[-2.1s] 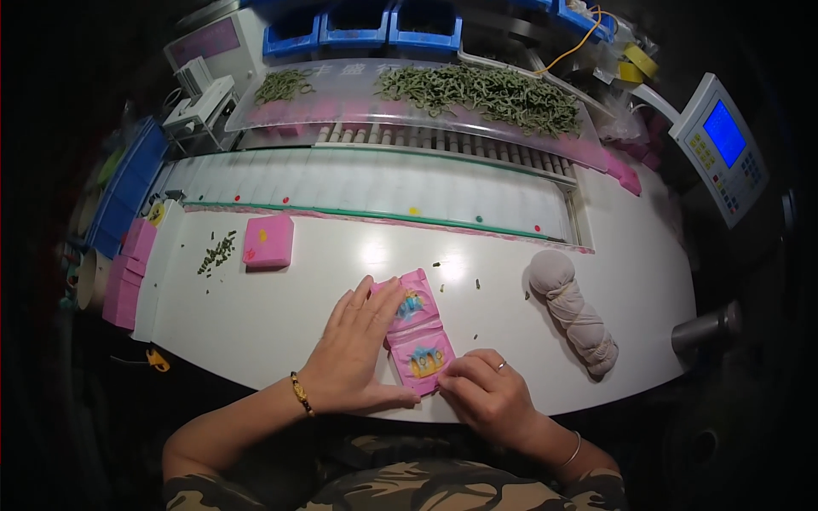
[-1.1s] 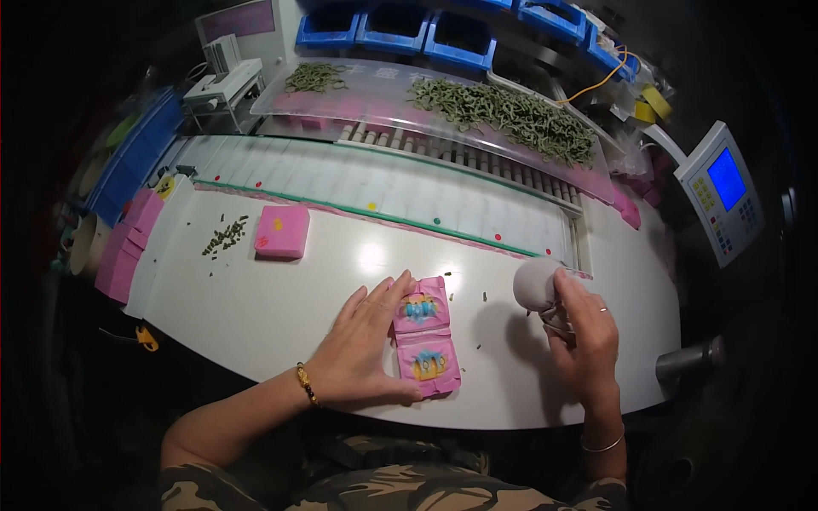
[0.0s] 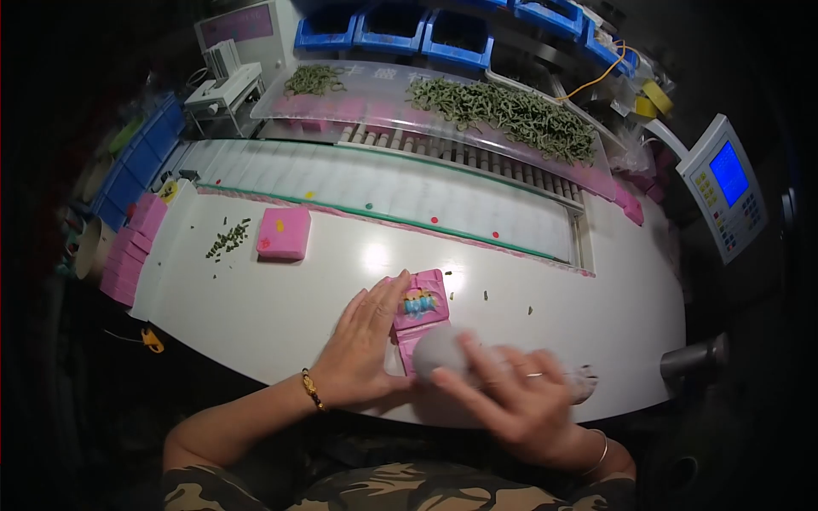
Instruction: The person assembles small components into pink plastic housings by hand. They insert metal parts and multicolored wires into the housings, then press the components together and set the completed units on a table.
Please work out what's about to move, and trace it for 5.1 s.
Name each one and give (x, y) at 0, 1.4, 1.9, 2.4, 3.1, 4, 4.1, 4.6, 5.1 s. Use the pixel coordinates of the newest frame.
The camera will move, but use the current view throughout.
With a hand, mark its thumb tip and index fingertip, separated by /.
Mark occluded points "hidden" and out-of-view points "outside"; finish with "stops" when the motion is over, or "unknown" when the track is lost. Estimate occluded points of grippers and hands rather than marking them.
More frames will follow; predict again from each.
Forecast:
pink rubber mold with yellow and blue cavity: (421, 319) (429, 315) (427, 309) (400, 234) (278, 150) stops
pink rubber mold with purple cavity: (284, 234) (284, 234) (284, 234) (284, 234) (284, 234) (421, 321) (421, 319) (410, 313) (415, 328)
white cloth powder bag: (483, 367) (553, 341) stops
left hand: (420, 383)/(403, 278) (409, 325)/(399, 302) (407, 309)/(385, 279) (406, 257)/(384, 224) (324, 174)/(288, 151) (412, 341)/(406, 300) (411, 329)/(413, 308) (396, 277)/(406, 280) (401, 285)/(409, 286)
right hand: (479, 391)/(445, 366) (447, 327)/(448, 301) (446, 311)/(453, 292) (450, 280)/(451, 266) (445, 293)/(449, 274) (440, 337)/(440, 303) (439, 332)/(439, 308) (446, 357)/(438, 342) (433, 313)/(428, 289)

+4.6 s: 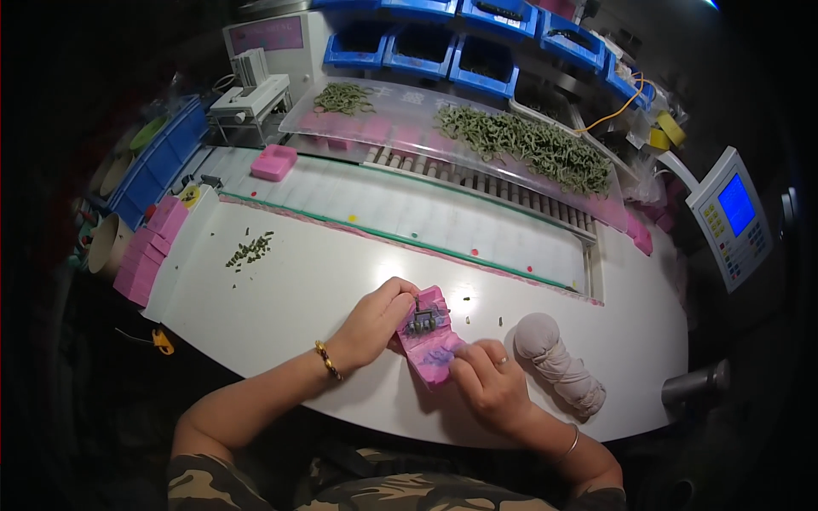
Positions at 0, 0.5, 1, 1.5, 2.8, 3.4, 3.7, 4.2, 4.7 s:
pink rubber mold with purple cavity: (429, 336) (434, 351) (428, 351) (427, 352) (432, 338) (460, 381) stops
green wax casting: (424, 319) (430, 329) (429, 330) (426, 337) (436, 320) (487, 282) (487, 286) (475, 296) (466, 298)
left hand: (417, 300)/(425, 303) (422, 308)/(428, 309) (421, 304)/(430, 307) (420, 303)/(429, 305) (417, 293)/(423, 297) (481, 282)/(478, 272) (483, 282)/(483, 284) (479, 293)/(478, 295) (481, 306)/(479, 299)
right hand: (460, 379)/(454, 364) (451, 336)/(448, 314) (445, 341)/(438, 324) (432, 327)/(440, 315) (458, 322)/(458, 306) (506, 276)/(504, 267) (500, 287)/(499, 275) (492, 298)/(496, 295) (494, 301)/(496, 310)

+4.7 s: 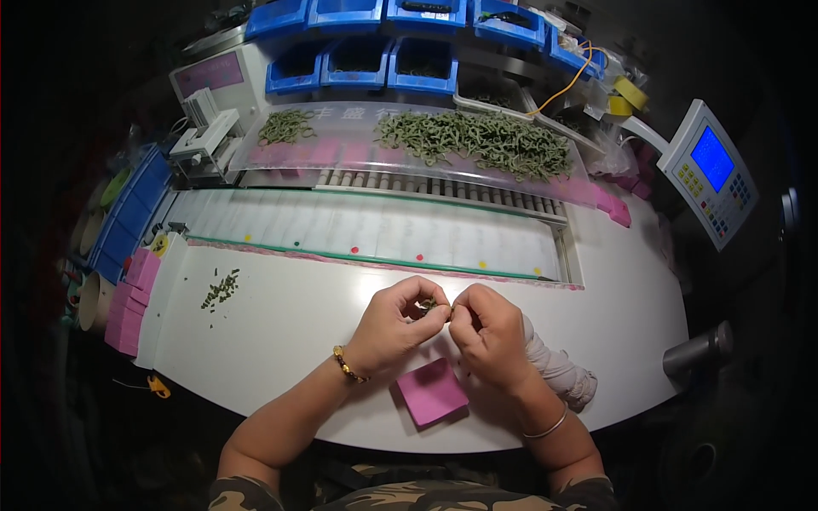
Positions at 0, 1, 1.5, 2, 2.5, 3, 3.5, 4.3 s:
green wax casting: (432, 307) (438, 302) (456, 277) (454, 278) (453, 274) (475, 293) hidden hidden
left hand: (446, 313)/(443, 306) (445, 310)/(448, 294) (436, 302)/(432, 271) (427, 291)/(429, 280) (430, 288)/(431, 280) (427, 296)/(428, 287) (435, 302)/(435, 290) (429, 390)/(418, 368)
right hand: (457, 307)/(461, 316) (460, 297)/(456, 308) (472, 288)/(473, 293) (469, 290)/(471, 295) (470, 291)/(476, 287) (503, 294)/(508, 291) (610, 156)/(608, 149) (447, 415)/(440, 376)

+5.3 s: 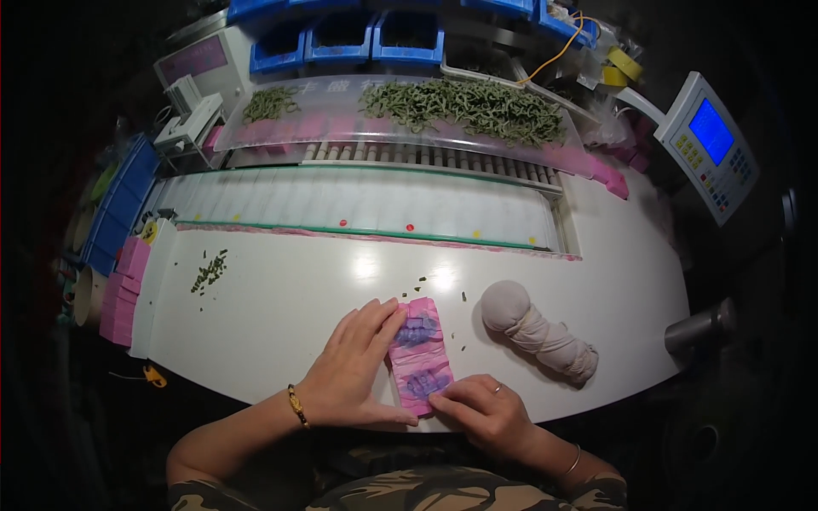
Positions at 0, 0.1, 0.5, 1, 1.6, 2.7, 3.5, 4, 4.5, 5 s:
pink rubber mold with purple cavity: (419, 355) (421, 356) (422, 353) (424, 349) (419, 364) (423, 328) (425, 327) (420, 315) (420, 336) (426, 353)
white cloth powder bag: (538, 332) (538, 332) (538, 332) (525, 316) (478, 331) (564, 335) stops
left hand: (415, 417)/(404, 313) (416, 419)/(402, 314) (415, 412)/(401, 305) (419, 410)/(393, 295) (421, 404)/(392, 292) (406, 352)/(397, 319) (402, 343)/(393, 311) (421, 345)/(415, 303) (424, 354)/(420, 321) (421, 361)/(427, 334)
right hand: (452, 414)/(439, 396) (452, 414)/(438, 396) (457, 404)/(448, 378) (519, 342)/(505, 290) (470, 366)/(433, 333) (463, 354)/(457, 292) (435, 345)/(437, 314) (443, 341)/(444, 299) (441, 351)/(448, 323) (441, 372)/(463, 333)

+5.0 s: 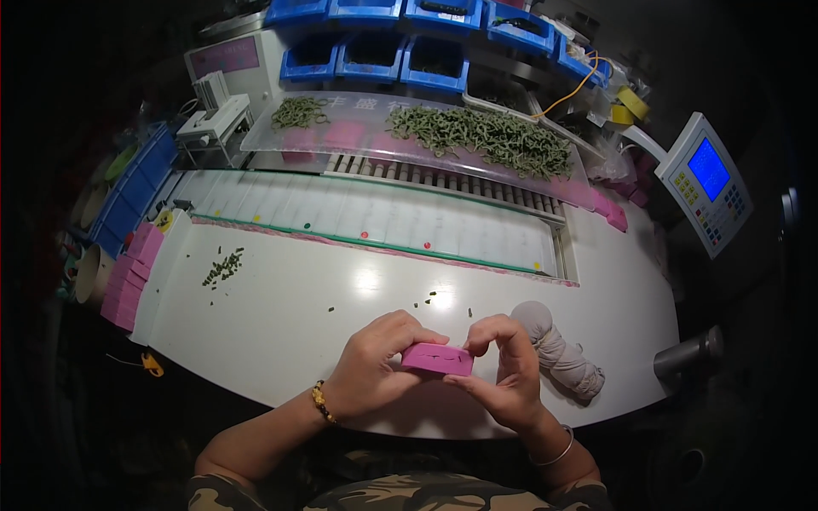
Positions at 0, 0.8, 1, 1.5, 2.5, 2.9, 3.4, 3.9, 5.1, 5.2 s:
pink rubber mold with purple cavity: (437, 359) (435, 290) (407, 253) (311, 185) (228, 182) stops
pink rubber mold block: (617, 218) (617, 218) (617, 218) (617, 218) (607, 214) (605, 214) (610, 222) (616, 284) (462, 287) (464, 301)
pink rubber mold block: hidden hidden hidden (611, 207) (611, 207) (605, 203) (606, 217) (606, 280) (405, 270) (405, 270)
pink rubber mold block: hidden hidden hidden (599, 200) (599, 200) (594, 198) (597, 218) (591, 279) (367, 269) (367, 269)
pink rubber mold block: hidden hidden hidden (585, 193) (585, 193) (579, 192) (585, 222) (571, 281) (325, 266) (325, 266)
pink rubber mold block: hidden hidden hidden hidden (554, 186) (553, 189) (568, 228) (551, 282) (291, 265) (291, 265)
left hand: (428, 369)/(437, 344) (442, 337)/(414, 293) (412, 282)/(387, 248) (321, 199)/(298, 185) (538, 211)/(534, 186) (545, 199)/(550, 166) (566, 249)/(556, 220) (549, 306)/(555, 259) (394, 293)/(393, 245) (426, 318)/(426, 266)
right hand: (448, 379)/(471, 343) (440, 316)/(456, 292) (470, 309)/(470, 307) (595, 288)/(601, 277) (597, 216)/(619, 211) (601, 203)/(614, 201) (604, 215)/(608, 213) (606, 277)/(612, 273) (467, 312)/(473, 261) (472, 328)/(479, 276)

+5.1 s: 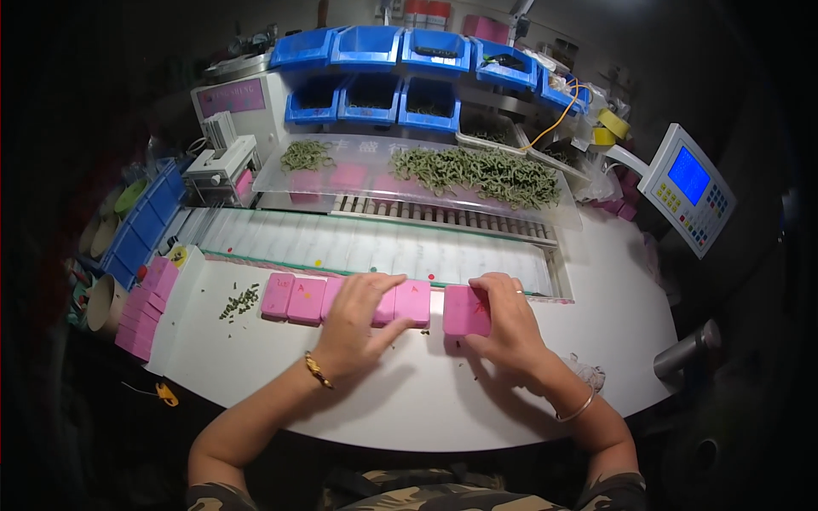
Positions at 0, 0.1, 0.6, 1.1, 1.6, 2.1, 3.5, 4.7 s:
pink rubber mold block: (465, 310) (468, 322) (442, 385) (444, 378) (434, 383) (437, 382) (440, 395) (440, 395)
green wax casting: hidden hidden hidden (432, 367) (429, 381) (428, 382) (437, 319) (459, 305)
left hand: (404, 320)/(401, 277) (434, 341)/(432, 294) (440, 397)/(449, 370) (418, 348)/(429, 352) (422, 356)/(427, 358) (422, 348)/(430, 354) (451, 321)/(453, 318) (455, 336)/(444, 271)
right hand: (471, 334)/(473, 287) (477, 347)/(479, 299) (457, 397)/(451, 378) (453, 417)/(460, 409) (445, 383)/(434, 352) (441, 388)/(442, 377) (465, 323)/(468, 317) (476, 311)/(475, 313)

